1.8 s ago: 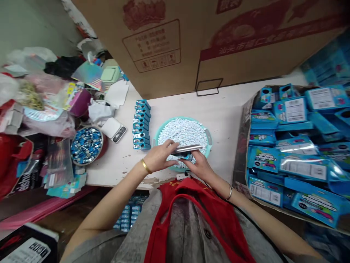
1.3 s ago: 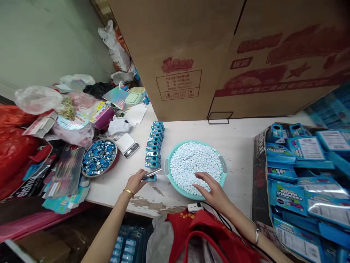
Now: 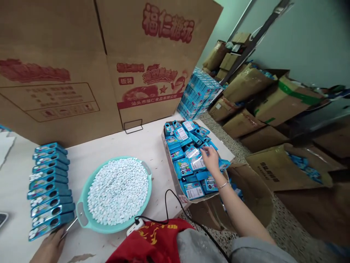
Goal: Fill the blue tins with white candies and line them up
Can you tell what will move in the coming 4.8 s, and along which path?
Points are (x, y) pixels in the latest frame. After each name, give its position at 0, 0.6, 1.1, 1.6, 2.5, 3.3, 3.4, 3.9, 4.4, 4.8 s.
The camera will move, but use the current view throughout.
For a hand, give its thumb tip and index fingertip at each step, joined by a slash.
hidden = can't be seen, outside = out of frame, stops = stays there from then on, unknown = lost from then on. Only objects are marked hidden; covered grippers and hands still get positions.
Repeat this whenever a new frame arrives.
metal scoop: (70, 226) (67, 261) (124, 210) (128, 202) (127, 198) (127, 194) (118, 190) (122, 193) (129, 195) (130, 194)
blue candy tin: (208, 148) (203, 137) (171, 214) (157, 181) (148, 174) (135, 190) (137, 186) (146, 178) (140, 186) (136, 192)
left hand: (65, 236)/(68, 231) outside (124, 213)/(123, 212) (130, 200)/(128, 198) (119, 209)/(118, 204) (114, 200)/(117, 197) (106, 206)/(105, 205) (124, 199)/(124, 194) (119, 205)/(119, 199) (118, 200)/(119, 199)
right hand: (199, 150)/(199, 148) (201, 138)/(203, 132) (185, 212)/(170, 206) (156, 178)/(153, 173) (149, 179)/(151, 172) (140, 193)/(136, 185) (141, 191)/(139, 182) (150, 183)/(152, 175) (144, 189)/(141, 182) (141, 194)/(137, 187)

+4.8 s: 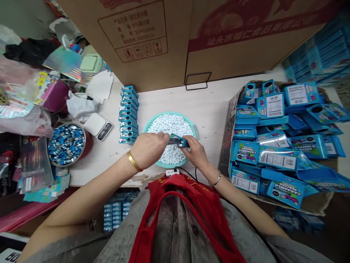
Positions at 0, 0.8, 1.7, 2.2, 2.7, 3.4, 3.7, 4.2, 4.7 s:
metal scoop: (173, 141) (171, 141) (164, 135) (168, 142) (171, 141) (173, 134) (167, 147) (125, 147) (125, 147)
blue candy tin: (179, 142) (196, 137) (183, 140) (194, 136) (186, 139) (175, 144) (163, 156) (121, 156) (129, 146)
left hand: (163, 141)/(163, 141) (165, 147)/(164, 144) (155, 143)/(154, 140) (170, 146)/(170, 143) (161, 146)/(162, 143) (168, 149)/(167, 134) (164, 161)/(161, 153) (121, 157)/(118, 155) (143, 160)/(143, 153)
right hand: (181, 146)/(180, 138) (193, 142)/(198, 135) (184, 145)/(184, 137) (192, 141)/(196, 135) (186, 144)/(187, 136) (175, 149)/(178, 141) (163, 160)/(163, 148) (175, 161)/(175, 155) (279, 152)/(294, 150)

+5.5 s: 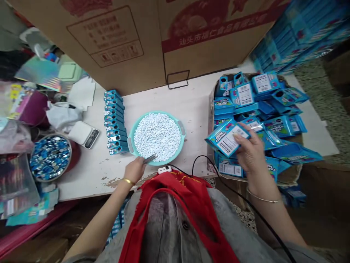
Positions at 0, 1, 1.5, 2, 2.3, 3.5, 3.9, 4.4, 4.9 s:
metal scoop: (149, 159) (161, 143) (162, 142) (143, 143) (158, 140) (150, 136) (158, 140) (157, 143) (160, 140)
blue candy tin: (227, 137) (188, 141) (176, 140) (182, 139) (188, 139) (176, 139) (186, 137) (182, 138) (174, 140)
left hand: (145, 164)/(144, 163) (155, 148)/(155, 144) (154, 146)/(156, 139) (138, 147)/(138, 145) (157, 144)/(159, 141) (140, 142)/(141, 141) (158, 145)/(159, 142) (150, 146)/(151, 142) (150, 141)/(155, 141)
right hand: (233, 134)/(236, 127) (193, 140)/(192, 140) (182, 137)/(181, 137) (188, 135)/(187, 136) (193, 136)/(192, 137) (182, 135)/(180, 135) (191, 135)/(190, 135) (188, 135)/(187, 135) (178, 137)/(177, 137)

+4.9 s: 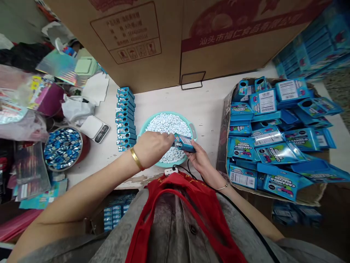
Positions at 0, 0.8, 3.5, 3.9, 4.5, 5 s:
metal scoop: (175, 142) (167, 145) (148, 155) (159, 148) (162, 146) (168, 144)
blue candy tin: (184, 142) (195, 141) (122, 154) stops
blue candy tin: (241, 111) (241, 111) (217, 125) (173, 137) (185, 133) (193, 135)
left hand: (164, 143)/(169, 142) (165, 148)/(165, 145) (141, 161)/(143, 158) (160, 150)/(158, 150) (165, 147)/(164, 146) (162, 148)/(162, 142)
right hand: (191, 140)/(189, 140) (204, 139)/(202, 139) (217, 127)/(216, 123) (171, 138)/(173, 135) (185, 134)/(185, 131) (194, 141)/(197, 135)

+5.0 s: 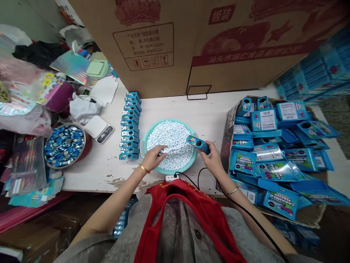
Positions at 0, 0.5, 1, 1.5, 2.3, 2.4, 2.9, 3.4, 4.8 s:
metal scoop: (173, 150) (178, 147) (157, 145) (172, 148) (180, 147) (176, 142) (172, 148) (176, 147) (175, 148)
blue candy tin: (198, 144) (186, 147) (189, 146) (199, 144) (186, 148) (187, 148) (198, 142) (194, 145) (199, 144)
left hand: (167, 154)/(167, 147) (170, 148)/(175, 139) (153, 149)/(153, 148) (169, 150)/(168, 147) (170, 146)/(170, 146) (164, 145)/(163, 144) (172, 151)/(173, 149) (168, 151)/(167, 147) (166, 150)/(166, 147)
right hand: (199, 150)/(202, 143) (190, 153)/(188, 146) (193, 153)/(192, 145) (200, 151)/(203, 145) (190, 154)/(188, 146) (191, 154)/(189, 146) (201, 150)/(202, 143) (198, 152)/(197, 144) (201, 152)/(202, 144)

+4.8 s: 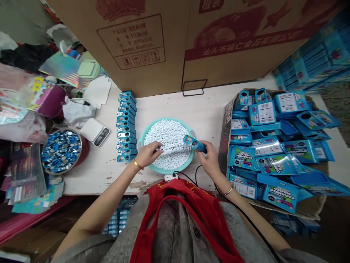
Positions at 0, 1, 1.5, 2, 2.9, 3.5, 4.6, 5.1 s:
metal scoop: (172, 148) (185, 135) (149, 95) (155, 116) (166, 153) (172, 147) (154, 143) (171, 146)
blue candy tin: (195, 144) (181, 142) (145, 100) (144, 99) (141, 95) stops
blue candy tin: (262, 113) (262, 113) (249, 111) (244, 108) (198, 155) (200, 144) (186, 144) (197, 141)
left hand: (163, 151)/(163, 147) (171, 144)/(174, 136) (143, 102)/(143, 98) unknown
right hand: (198, 150)/(199, 143) (181, 147)/(182, 136) (235, 112)/(263, 100) (239, 106)/(257, 93) (207, 155)/(201, 146) (198, 151)/(201, 144) (192, 151)/(189, 143) (199, 148)/(200, 142)

